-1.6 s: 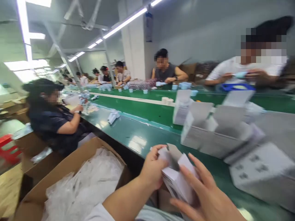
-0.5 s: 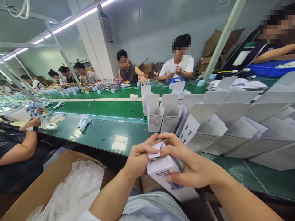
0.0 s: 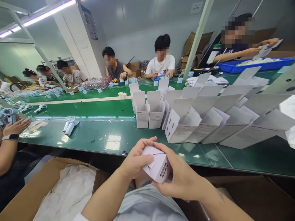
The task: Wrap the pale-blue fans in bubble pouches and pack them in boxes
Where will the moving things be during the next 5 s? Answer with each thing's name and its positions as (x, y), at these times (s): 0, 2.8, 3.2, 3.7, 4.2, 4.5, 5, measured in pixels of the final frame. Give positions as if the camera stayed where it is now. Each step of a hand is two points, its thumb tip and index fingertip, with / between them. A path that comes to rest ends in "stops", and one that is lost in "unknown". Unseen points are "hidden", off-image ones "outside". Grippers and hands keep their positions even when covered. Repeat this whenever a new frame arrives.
white printed product box: (156, 165) (163, 123) stops
white printed product box: hidden outside (206, 188) (179, 196) (155, 178) (162, 177) (180, 159)
left hand: (154, 159)/(153, 148) (203, 156)/(202, 150) (197, 162)/(189, 143) (173, 181)/(164, 185) (148, 168)/(142, 145) (151, 159)/(159, 140) (169, 147)/(167, 149)
right hand: (158, 180)/(152, 144) outside (204, 188)/(212, 198) unknown

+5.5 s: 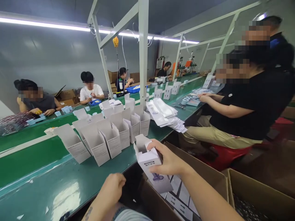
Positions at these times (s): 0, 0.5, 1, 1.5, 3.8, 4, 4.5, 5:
white printed product box: (152, 165) (140, 182) (129, 176) (127, 180) (85, 155) stops
white printed product box: hidden hidden hidden hidden (177, 115) (158, 169) (132, 206) (119, 194)
left hand: (127, 183)/(124, 190) (132, 172)/(129, 154) (126, 170)/(126, 160) (127, 172)/(121, 164) (106, 171)/(107, 168) (139, 163)/(135, 149) (116, 192)/(113, 188) (99, 180)/(103, 157)
right hand: (152, 170)/(150, 153) (145, 197)/(130, 171) (127, 182)/(127, 162) (128, 194)/(126, 163) (173, 107)/(177, 109) (158, 164)/(161, 165) (136, 206)/(109, 182) (127, 192)/(106, 171)

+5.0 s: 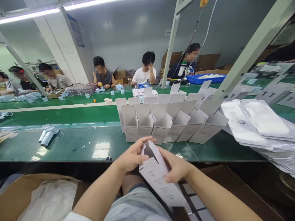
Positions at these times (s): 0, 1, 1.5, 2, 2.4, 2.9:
white printed product box: (159, 175) (173, 178) (165, 171) (164, 174) (167, 175) (170, 180)
left hand: (147, 153)/(150, 136) (160, 153)/(167, 147) (165, 158)/(166, 147) (170, 167)/(163, 154) (168, 169)/(164, 154) (168, 176)/(168, 149)
right hand: (169, 180)/(147, 148) (178, 188)/(172, 163) (164, 178)/(169, 155) (166, 183)/(172, 152) (169, 187)/(172, 151) (172, 194)/(177, 156)

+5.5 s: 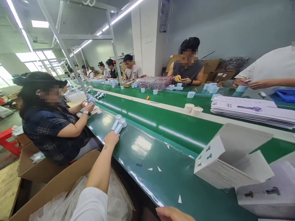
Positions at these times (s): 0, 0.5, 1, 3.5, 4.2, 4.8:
white printed product box: (226, 165) (226, 165) (226, 165) (226, 165) (226, 165) (214, 161)
pale-blue handheld fan: (119, 126) (128, 189) outside outside outside (251, 138)
translucent bubble pouch: hidden hidden hidden outside outside (245, 134)
left hand: (120, 130)/(115, 133) (112, 204)/(112, 213) unknown

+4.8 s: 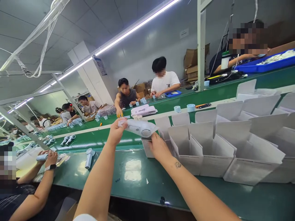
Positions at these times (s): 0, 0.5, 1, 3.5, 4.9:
white printed product box: (150, 145) (147, 145) (151, 154) (143, 120) (143, 120)
pale-blue handheld fan: (139, 128) (131, 133) (130, 142) hidden hidden
translucent bubble pouch: (137, 127) (131, 132) (129, 141) hidden hidden
translucent bubble pouch: hidden hidden hidden outside (129, 160)
left hand: (126, 122)/(126, 122) (123, 131)/(123, 131) (119, 133)/(121, 133) outside (91, 166)/(88, 166)
right hand: (151, 141)/(148, 133) (141, 143)/(138, 136) (138, 149)/(136, 140) outside (134, 158)/(134, 150)

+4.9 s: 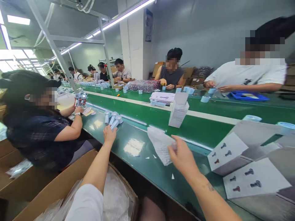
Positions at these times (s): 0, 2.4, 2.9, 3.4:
white printed product box: (251, 149) (251, 149) (254, 146) (191, 147)
pale-blue handheld fan: (115, 123) (204, 158) (172, 156) (158, 136)
translucent bubble pouch: (161, 144) (202, 177) (172, 160) (155, 135)
left hand: (116, 129)/(113, 127) (184, 150)/(173, 151) (176, 134)/(164, 130) (150, 113)/(142, 110)
right hand: (170, 146)/(171, 137) (223, 153)/(221, 156) (229, 147)/(230, 130) (186, 137)/(188, 131)

